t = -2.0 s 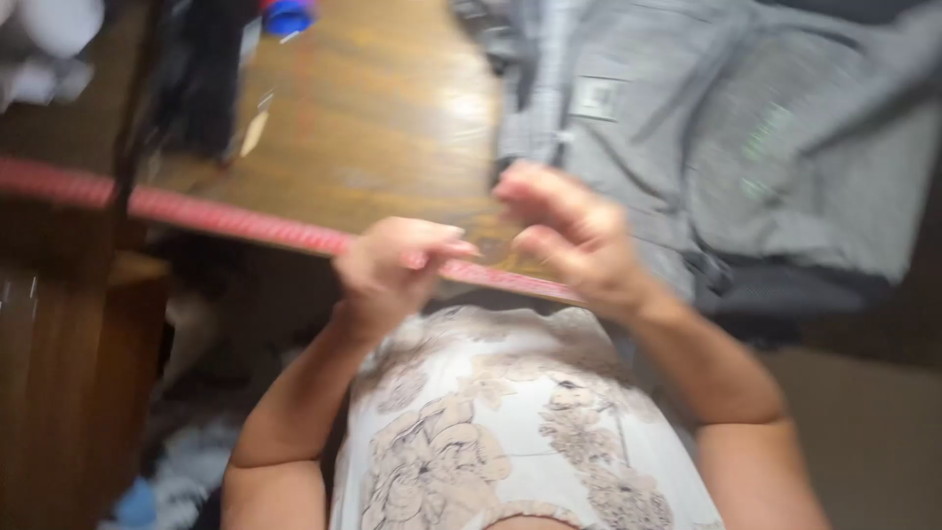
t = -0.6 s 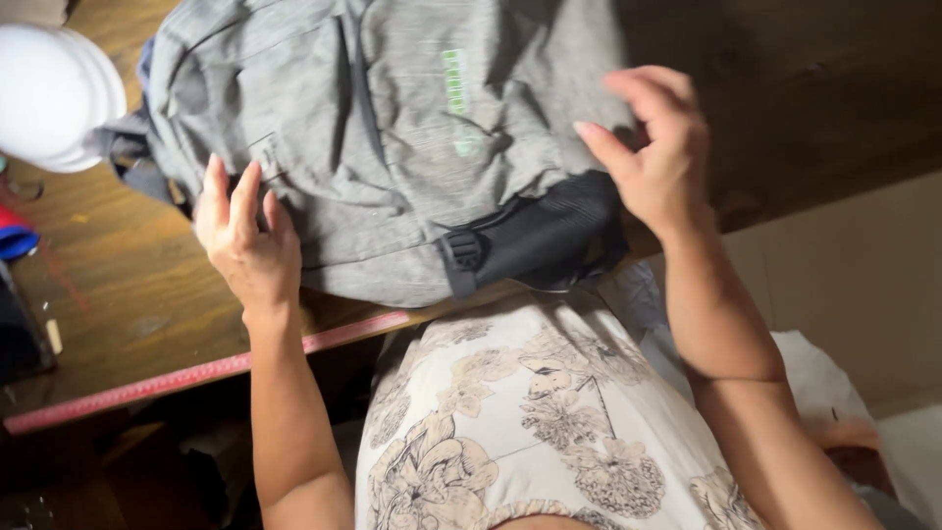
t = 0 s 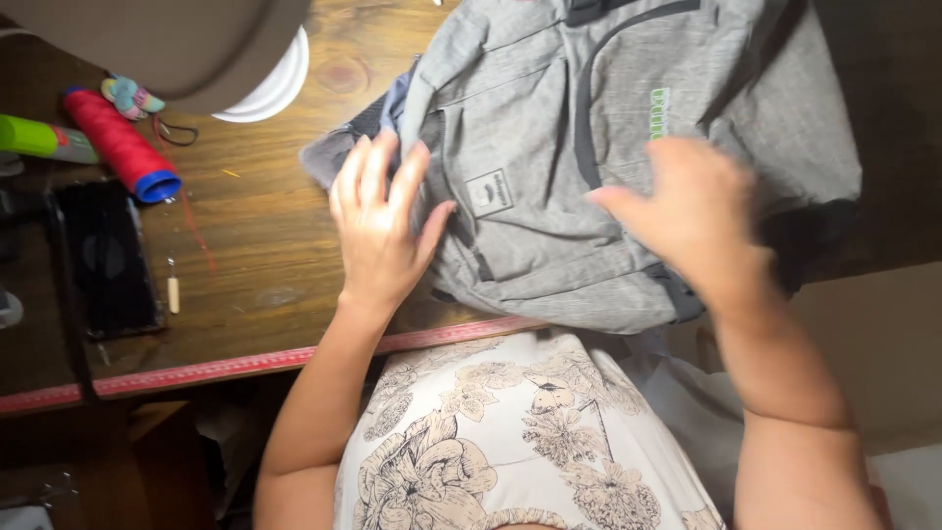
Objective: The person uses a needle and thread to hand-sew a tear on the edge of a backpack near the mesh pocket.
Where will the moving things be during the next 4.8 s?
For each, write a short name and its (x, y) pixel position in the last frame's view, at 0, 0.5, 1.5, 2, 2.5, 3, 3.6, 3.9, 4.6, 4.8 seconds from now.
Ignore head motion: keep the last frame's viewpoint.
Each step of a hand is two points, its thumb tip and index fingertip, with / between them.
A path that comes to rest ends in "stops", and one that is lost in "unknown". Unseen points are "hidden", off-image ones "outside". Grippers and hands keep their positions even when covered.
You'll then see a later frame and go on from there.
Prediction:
grey backpack: (603, 155) (615, 161) (631, 153) (637, 145) (645, 166) (671, 155) (630, 156) (634, 158) (622, 163) (632, 169)
left hand: (450, 199)/(422, 151) (427, 194)/(403, 145) (433, 201)/(410, 207) (430, 184)/(403, 164) (427, 246)/(405, 263) (440, 279)/(417, 291) (535, 88)/(542, 13) (527, 37)/(516, 38) (540, 126)/(515, 143) (534, 144)/(525, 173)
right hand: (596, 197)/(656, 175) (726, 147)/(737, 147) (867, 82)/(861, 75) (879, 70)/(865, 95) (892, 139)/(885, 143) outside (752, 284)/(726, 289) (695, 297)/(667, 307) (673, 405)/(654, 362) (645, 189)/(646, 176)

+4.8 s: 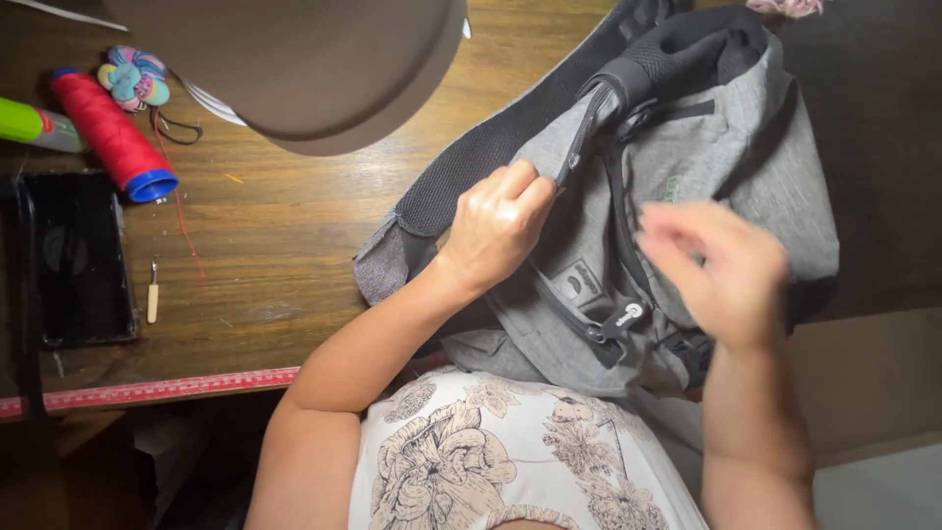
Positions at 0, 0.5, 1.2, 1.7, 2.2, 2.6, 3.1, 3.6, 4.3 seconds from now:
grey backpack: (640, 213) (634, 220) (629, 216) (625, 213) (627, 216) (636, 225) (634, 222) (633, 222) (627, 230)
left hand: (544, 178)/(533, 204) (528, 181)/(534, 180) (520, 160)/(514, 173) (510, 166)/(518, 147) (594, 196)/(557, 190) (574, 107)/(589, 141) (588, 144)/(609, 147) (559, 133)/(604, 169) (558, 137)/(622, 162)
right hand: (646, 231)/(648, 220) (562, 155)/(566, 141) (572, 111)/(585, 108) (577, 106)/(584, 103) (589, 164)/(593, 171) (604, 128)/(636, 93) (678, 75)/(667, 75) (588, 156)/(614, 158) (619, 154)/(632, 130)

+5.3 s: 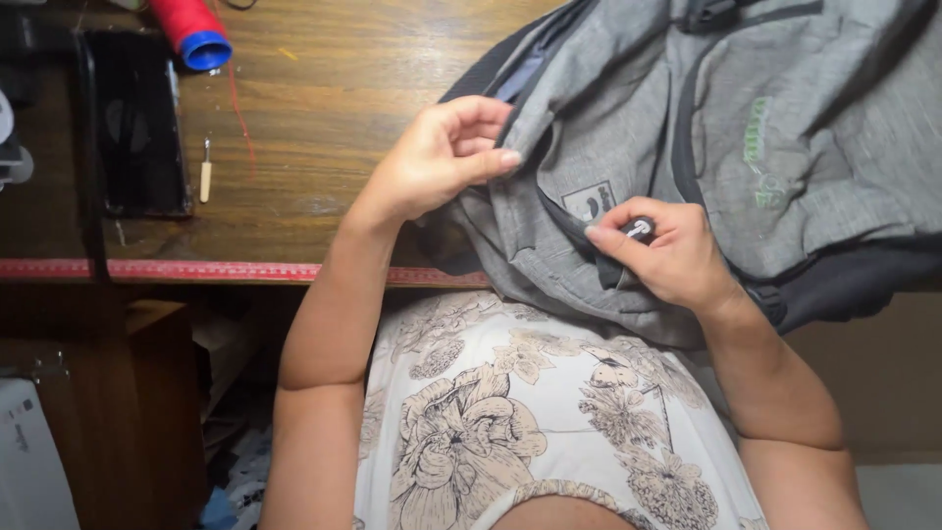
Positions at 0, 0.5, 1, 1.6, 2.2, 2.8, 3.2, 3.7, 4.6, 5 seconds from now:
grey backpack: (692, 155) (702, 152) (681, 145) (630, 140) (611, 133) (612, 117) (626, 114) (675, 122) (685, 124) (683, 121)
left hand: (515, 164)/(516, 122) (486, 38)/(493, 47) (562, 237)/(555, 214) (561, 235)/(557, 210) (570, 243)/(551, 251) (592, 253)/(606, 210) (539, 85)/(606, 97) (576, 72)/(592, 90) (654, 52)/(598, 53) unknown
right hand: (593, 233)/(602, 236) (679, 176)/(661, 176) (639, 199)/(632, 197) (632, 186)/(623, 185) (532, 27)/(544, 32) (613, 75)/(639, 36) (561, 119)/(559, 82) (619, 275)/(660, 217) (732, 188)/(723, 203) (715, 223)/(735, 215)

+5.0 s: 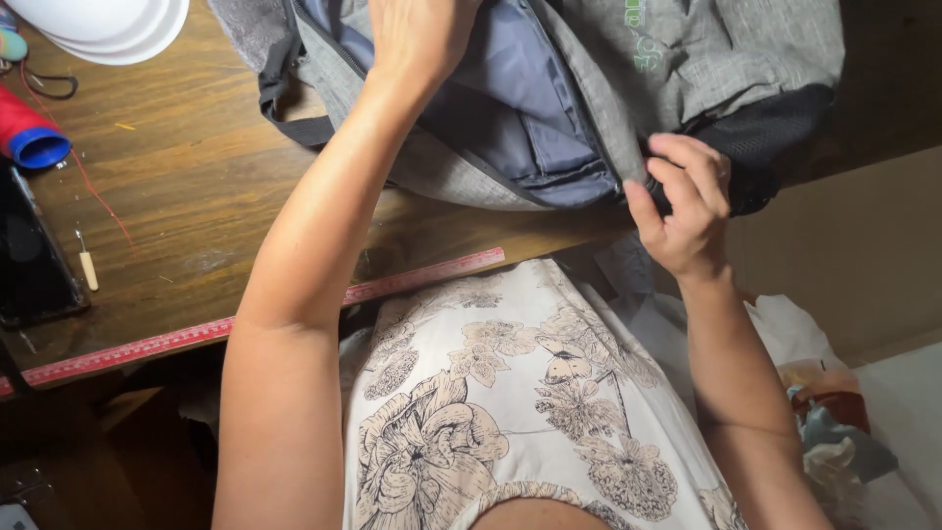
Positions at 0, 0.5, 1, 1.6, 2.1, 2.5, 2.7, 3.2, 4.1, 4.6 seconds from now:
grey backpack: (574, 81) (555, 82) (557, 46) (587, 57) (550, 37) (521, 42) (541, 11) (548, 26) (525, 36) (511, 41)
right hand: (631, 181)/(649, 167) (636, 155)/(637, 146) (615, 183)/(606, 186) (522, 249)/(547, 243) (460, 147)/(484, 132) (479, 83)/(498, 65) (493, 17)/(518, 25) (475, 110)/(482, 101) (409, 192)/(430, 165) (408, 148)/(425, 129)

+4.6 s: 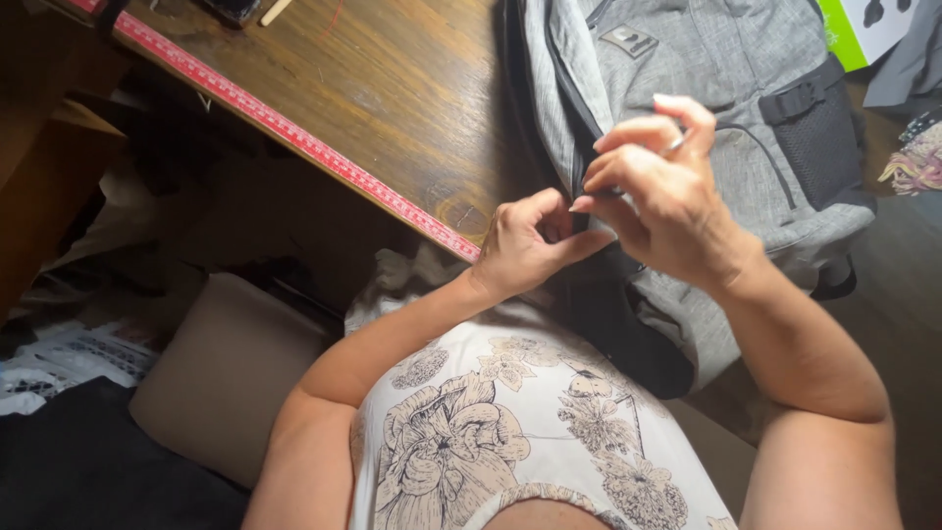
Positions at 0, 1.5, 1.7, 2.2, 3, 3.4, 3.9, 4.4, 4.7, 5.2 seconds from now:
grey backpack: (692, 162) (679, 158) (686, 160) (685, 153) (689, 165) (692, 162) (720, 205) (702, 205) (681, 195) (682, 216)
left hand: (601, 236)/(555, 242) (555, 257)/(520, 247) (539, 254)/(523, 248) (532, 239)/(525, 220) (563, 233)/(528, 218) (545, 182)/(515, 194) (583, 268)/(544, 226) (578, 200)/(561, 193) (534, 193)/(519, 177) (558, 264)/(525, 265)
right hand: (575, 193)/(595, 187) (550, 232)/(531, 213) (531, 254)/(529, 235) (522, 224)/(529, 207) (560, 91)/(591, 86) (529, 132)/(544, 102) (600, 251)/(581, 238) (552, 290)/(547, 291) (538, 269)/(530, 258) (554, 238)/(540, 228)

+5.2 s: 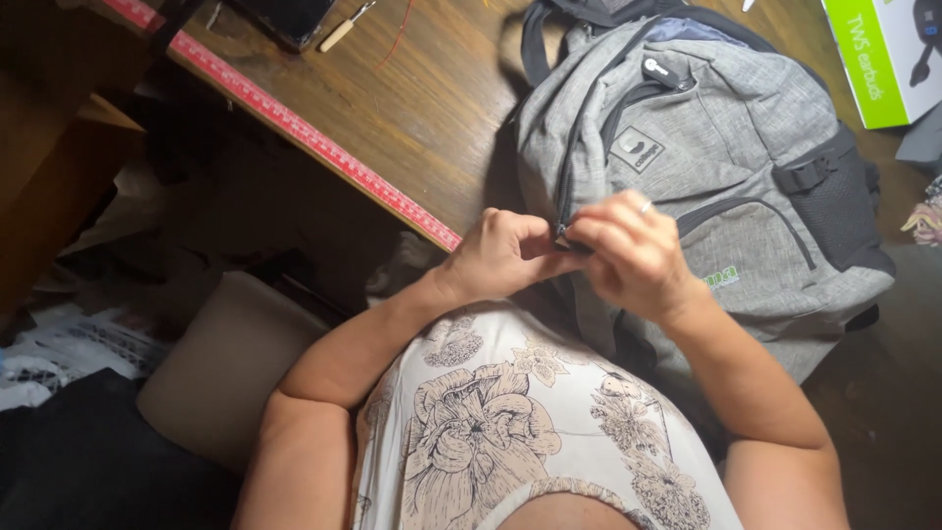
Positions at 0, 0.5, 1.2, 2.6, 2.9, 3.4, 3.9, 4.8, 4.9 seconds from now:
grey backpack: (699, 221) (690, 219) (693, 227) (689, 227) (693, 225) (696, 213) (691, 197) (714, 198) (714, 196)
left hand: (577, 260)/(544, 260) (579, 248)/(553, 260) (575, 194)/(555, 216) (563, 215)/(559, 225) (554, 217)/(555, 224) (558, 209)/(556, 203) (557, 206)/(542, 204) (579, 210)/(570, 212) (576, 210)/(570, 212)
right hand: (580, 235)/(566, 225) (584, 224)/(587, 218) (567, 226)/(579, 222) (563, 247)/(569, 241) (571, 247)/(579, 242) (578, 239)/(568, 230) (559, 223)/(556, 221) (592, 245)/(584, 228) (587, 260)/(585, 235)

